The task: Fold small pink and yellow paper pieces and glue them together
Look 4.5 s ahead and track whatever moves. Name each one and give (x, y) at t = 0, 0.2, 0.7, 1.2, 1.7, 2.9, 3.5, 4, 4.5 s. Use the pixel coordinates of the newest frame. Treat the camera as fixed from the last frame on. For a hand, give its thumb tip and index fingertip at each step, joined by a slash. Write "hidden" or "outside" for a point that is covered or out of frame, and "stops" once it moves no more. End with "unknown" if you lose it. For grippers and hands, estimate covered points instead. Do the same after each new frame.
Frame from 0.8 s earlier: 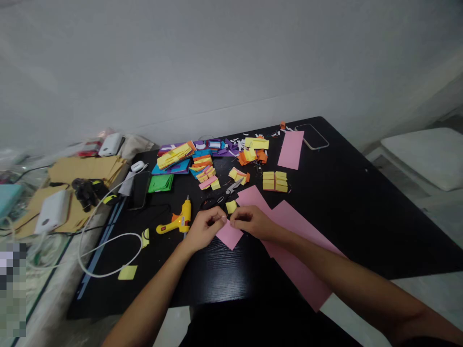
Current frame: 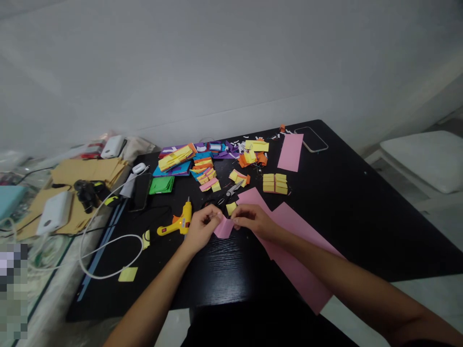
small pink paper piece: (224, 227) (229, 230) (224, 228) (232, 228) (238, 219) (232, 211) (232, 213) (229, 209) (230, 217)
left hand: (223, 214)/(220, 222) (224, 214)/(222, 222) (224, 216)/(222, 221) (227, 221)/(224, 225) (229, 220)/(226, 223) (221, 213)/(224, 205) (225, 213)/(225, 208) (225, 212)/(224, 205) (224, 213)/(226, 213)
right hand: (232, 222)/(232, 222) (232, 221)/(232, 222) (233, 222)/(234, 223) (237, 213)/(239, 217) (238, 206)/(240, 209) (242, 206)/(235, 197) (235, 205)/(239, 208) (232, 213)/(233, 207) (232, 212)/(234, 212)

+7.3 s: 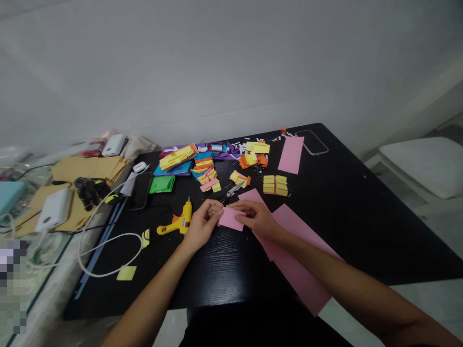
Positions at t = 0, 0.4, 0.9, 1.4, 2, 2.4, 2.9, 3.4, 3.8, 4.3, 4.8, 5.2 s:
small pink paper piece: (231, 219) (231, 218) (233, 216) (230, 216) (232, 218) (227, 221) (226, 222) (227, 223) (228, 225) (229, 224) (228, 225) (231, 228)
left hand: (224, 210)/(222, 208) (225, 212)/(225, 210) (225, 212)/(228, 209) (232, 224)/(230, 208) (227, 220)/(230, 207) (221, 215)/(228, 209) (221, 214)/(226, 210) (222, 215)/(227, 213) (223, 216)/(228, 215) (225, 218)/(231, 215) (223, 215)/(227, 214) (225, 218)/(231, 216)

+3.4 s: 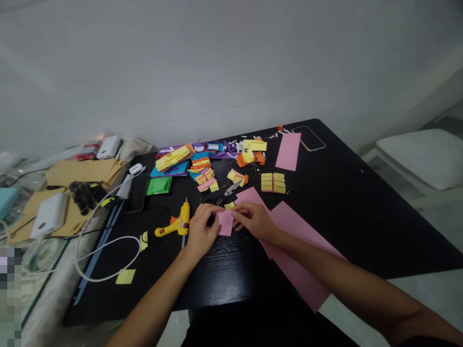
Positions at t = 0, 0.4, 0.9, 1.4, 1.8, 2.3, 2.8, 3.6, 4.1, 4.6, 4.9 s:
small pink paper piece: (225, 223) (226, 225) (227, 224) (227, 224) (229, 228) (233, 230) (228, 229) stops
right hand: (228, 214)/(230, 214) (228, 214)/(229, 214) (231, 212)/(231, 211) (232, 213)/(231, 212) (229, 214)/(228, 215) (230, 215)/(229, 217) (228, 215)/(228, 211) (228, 216)/(227, 212) (227, 226)/(225, 211) stops

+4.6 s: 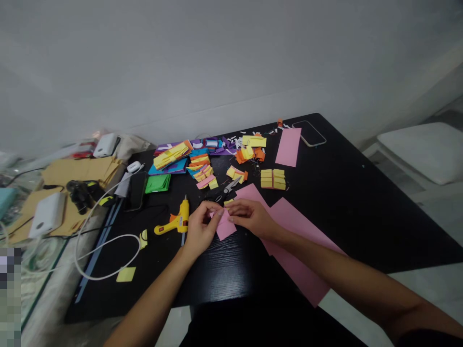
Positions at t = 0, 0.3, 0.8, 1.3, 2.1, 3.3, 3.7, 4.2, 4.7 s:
right hand: (227, 221)/(224, 207) (227, 220)/(224, 209) (230, 219)/(224, 213) (230, 220)/(224, 214) (227, 220)/(229, 205) (231, 214)/(221, 213) (229, 215)/(221, 212) (228, 217)/(224, 214) (227, 218)/(226, 220)

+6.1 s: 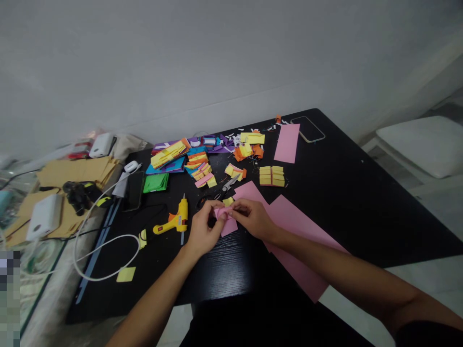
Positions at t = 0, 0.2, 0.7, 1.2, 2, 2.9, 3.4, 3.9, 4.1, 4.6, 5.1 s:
left hand: (224, 212)/(224, 207) (218, 204)/(224, 210) (226, 209)/(224, 214) (227, 210)/(224, 215) (223, 211)/(225, 214) (227, 216)/(228, 215) (225, 215)/(228, 214) (225, 211)/(227, 213) stops

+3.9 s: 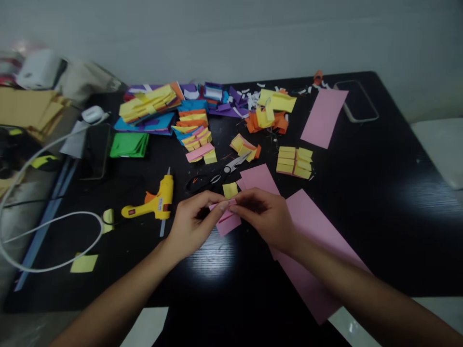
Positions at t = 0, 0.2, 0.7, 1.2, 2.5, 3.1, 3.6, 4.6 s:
small pink paper piece: (228, 220) (227, 216) (227, 219) (226, 216) (225, 216) (225, 218) (224, 218) (228, 206)
left hand: (226, 204)/(227, 205) (227, 202)/(228, 204) (229, 203)/(229, 204) (226, 200)/(225, 202) (223, 197)/(222, 202) (224, 199)/(222, 204) (223, 197)/(221, 203) (226, 199)/(224, 185)
right hand: (228, 208)/(231, 201) (227, 209)/(230, 201) (230, 206)/(231, 204) (229, 203)/(231, 202) (229, 199)/(230, 200) (230, 201)/(235, 201) (227, 206)/(231, 205) (232, 211)/(227, 180)

